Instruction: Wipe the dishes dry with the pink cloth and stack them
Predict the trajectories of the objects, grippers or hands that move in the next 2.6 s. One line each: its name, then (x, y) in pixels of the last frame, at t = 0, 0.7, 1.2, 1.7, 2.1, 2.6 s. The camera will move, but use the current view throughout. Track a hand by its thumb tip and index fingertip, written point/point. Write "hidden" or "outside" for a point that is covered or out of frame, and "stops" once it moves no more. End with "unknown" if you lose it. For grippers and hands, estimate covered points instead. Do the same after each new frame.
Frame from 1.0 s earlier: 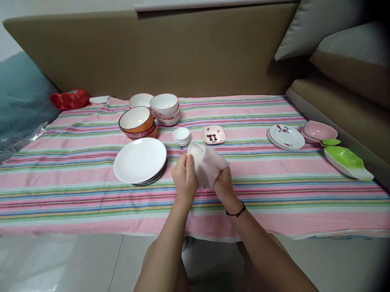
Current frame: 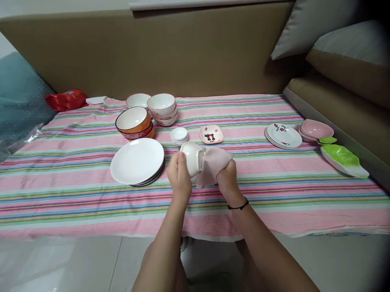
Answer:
small square cream dish with red-scarf figure: (192, 160) (194, 160) (198, 165) (195, 163) (196, 165) (190, 160)
pink cloth: (213, 164) (214, 160) (212, 157) (206, 162) (206, 162) (201, 161)
left hand: (181, 153)/(188, 163) (184, 150)/(187, 161) (191, 151)/(192, 160) (188, 150)/(189, 158) (190, 152)/(192, 161) (179, 151)/(185, 161)
right hand: (210, 159)/(212, 159) (209, 160)/(211, 160) (203, 159)/(207, 160) (206, 161)/(196, 160) (200, 161)/(199, 149) (199, 160)/(195, 149)

